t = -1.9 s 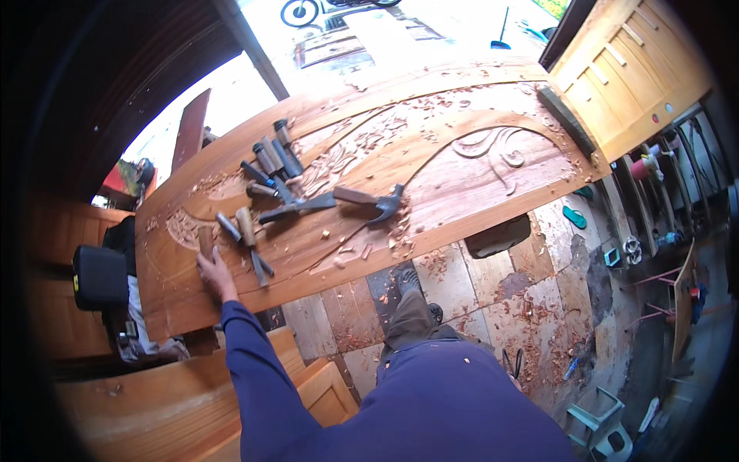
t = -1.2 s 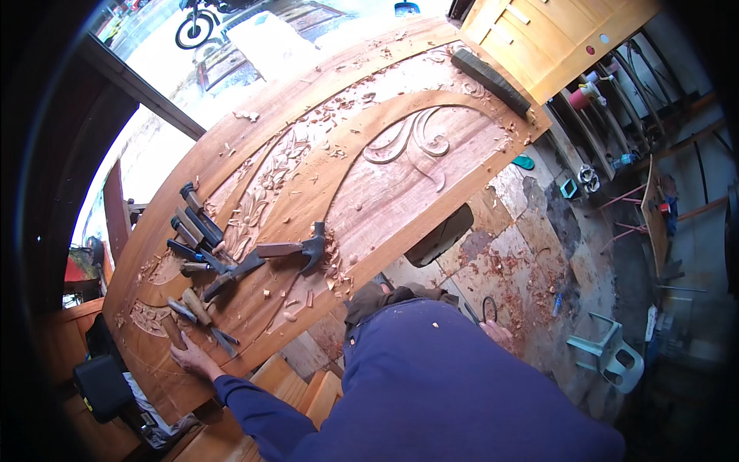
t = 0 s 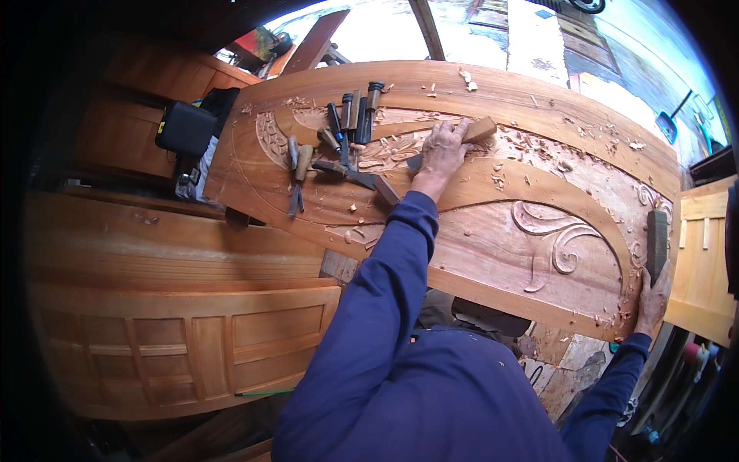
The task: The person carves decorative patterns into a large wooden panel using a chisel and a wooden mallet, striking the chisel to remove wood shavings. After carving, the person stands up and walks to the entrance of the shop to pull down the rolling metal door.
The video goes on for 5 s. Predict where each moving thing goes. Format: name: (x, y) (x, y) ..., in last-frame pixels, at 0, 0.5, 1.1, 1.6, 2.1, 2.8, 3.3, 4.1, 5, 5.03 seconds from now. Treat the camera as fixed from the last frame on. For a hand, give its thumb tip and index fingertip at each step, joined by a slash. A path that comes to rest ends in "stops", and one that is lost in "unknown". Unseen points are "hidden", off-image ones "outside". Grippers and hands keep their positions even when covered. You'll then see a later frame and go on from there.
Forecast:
dark wooden block mallet: (657, 245) (639, 354) (596, 365) (590, 376) (578, 384) (584, 385) (600, 374) (608, 369) stops
narrow gouge with round grey-brown handle: (294, 165) (294, 165) (294, 165) (271, 135) (575, 141) (612, 235) (661, 231) (644, 235) (648, 244) (647, 244)
left hand: (477, 136)/(472, 113) (340, 161)/(333, 154) (299, 161)/(298, 160) (274, 125)/(264, 127) (548, 105)/(548, 98) (553, 197)/(551, 179) (674, 225)/(668, 232) (675, 247)/(670, 235) (682, 249)/(674, 259) (682, 249)/(674, 259)
right hand: (649, 271)/(670, 260) (635, 359)/(641, 337) (583, 364)/(593, 351) (569, 380)/(578, 371) (554, 384)/(561, 374) (553, 387)/(562, 381) (569, 378)/(577, 372) (578, 377)/(585, 372) stops

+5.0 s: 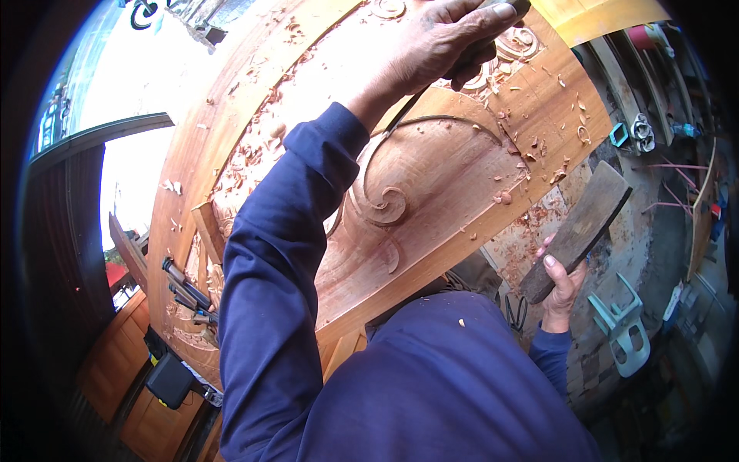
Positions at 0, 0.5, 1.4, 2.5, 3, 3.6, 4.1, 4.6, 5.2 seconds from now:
dark wooden block mallet: (577, 231) (629, 166) (562, 65) (590, 61) (559, 40) (544, 35) (530, 30) (534, 22) outside
narrow gouge with round grey-brown handle: (450, 64) (450, 67) (455, 75) (454, 78) (443, 75) (437, 76) (421, 76) (401, 80) (387, 81)
left hand: (506, 5)/(516, 24) (505, 4)/(519, 18) (514, 23)/(519, 48) (516, 27)/(530, 39) (493, 27)/(507, 38) (476, 39)/(482, 52) (456, 30)/(464, 39) (433, 28)/(441, 43) (412, 24)/(425, 35)
right hand: (552, 259)/(558, 237) (603, 183)/(616, 162) (554, 68)/(564, 11) (559, 58)/(591, 13) (536, 60)/(559, 5) (529, 59)/(537, 0) (511, 50)/outside (500, 20)/outside (482, 35)/outside

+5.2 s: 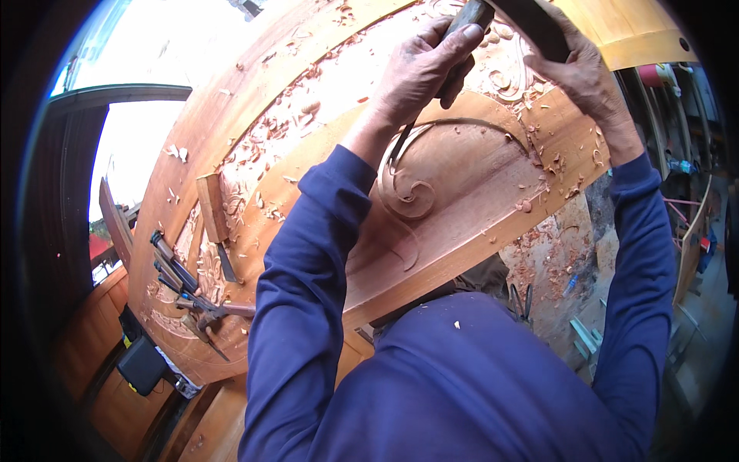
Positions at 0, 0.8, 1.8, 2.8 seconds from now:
dark wooden block mallet: (531, 23) outside outside (354, 2)
narrow gouge with round grey-brown handle: (436, 79) (418, 79) (390, 87) (364, 112)
left hand: (480, 30)/(480, 44) (453, 26)/(457, 43) (404, 33)/(412, 41) (352, 52)/(364, 51)
right hand: (530, 54)/outside (507, 14)/outside (462, 2)/outside (405, 26)/outside

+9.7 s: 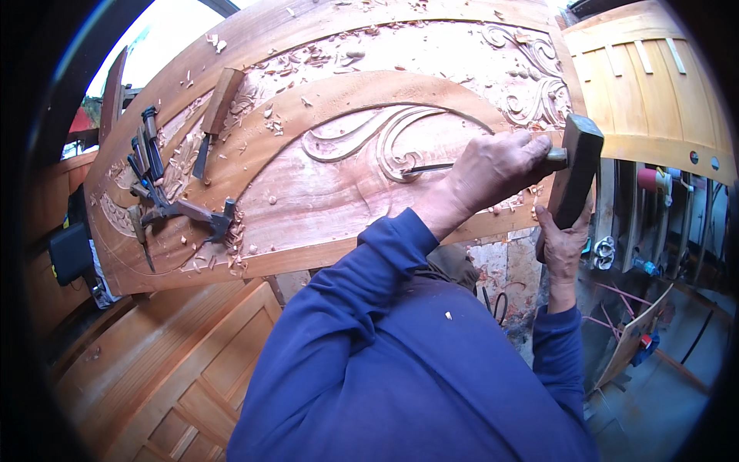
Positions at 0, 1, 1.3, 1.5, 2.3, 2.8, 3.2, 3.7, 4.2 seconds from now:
dark wooden block mallet: (572, 185) (559, 260) (548, 276) (518, 273) (592, 298) (540, 247) (521, 307) (403, 370) (347, 377)
narrow gouge with round grey-brown handle: (491, 163) (475, 200) (467, 212) (459, 213) (312, 274) (319, 274) (371, 295) (329, 297) (320, 277)
left hand: (545, 170)/(541, 146) (523, 232)/(531, 212) (508, 253)/(522, 235) (493, 257)/(507, 240) (367, 268)/(373, 222) (374, 266)/(370, 221) (398, 329)/(437, 315) (319, 347)/(331, 346) (294, 317)/(315, 321)
right hand: (542, 208)/(578, 182) (523, 259)/(565, 261) (511, 273)/(551, 276) (481, 274)/(521, 271) (533, 287)/(567, 265) (499, 263)/(501, 256) (471, 308)/(484, 301) (358, 346)/(372, 347) (327, 347)/(348, 351)

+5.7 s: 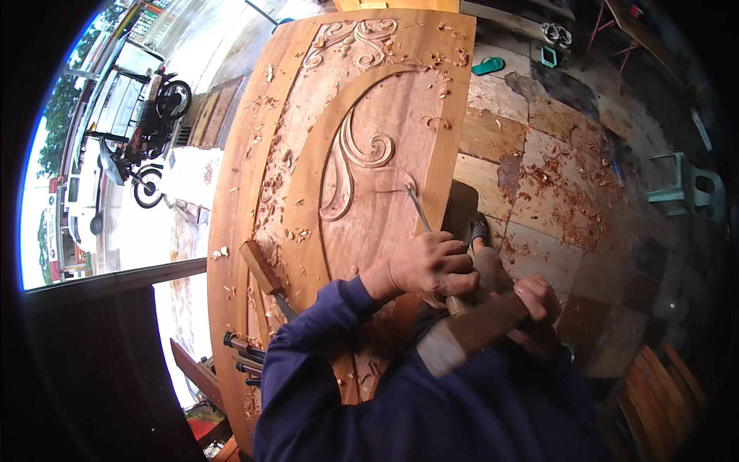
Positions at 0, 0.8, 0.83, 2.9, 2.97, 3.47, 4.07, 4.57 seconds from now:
dark wooden block mallet: (476, 330) (505, 292) (507, 290) (548, 185) (572, 189) (510, 181) (501, 199) (554, 278)
narrow gouge with round grey-brown handle: (436, 251) (454, 232) (454, 231) (450, 182) (449, 181) (437, 181) (427, 191) (421, 204)
left hand: (455, 300)/(474, 275) (485, 272)/(492, 250) (485, 269)/(491, 248) (491, 175)/(488, 171) (489, 175)/(485, 171) (482, 180)/(473, 178) (464, 203)/(463, 192) (448, 225)/(451, 209)
right hand: (493, 299)/(518, 293) (512, 285)/(539, 267) (514, 285)/(540, 264) (515, 218)/(530, 187) (522, 213)/(532, 189) (504, 212)/(523, 187) (493, 230)/(512, 202) (492, 248)/(518, 225)

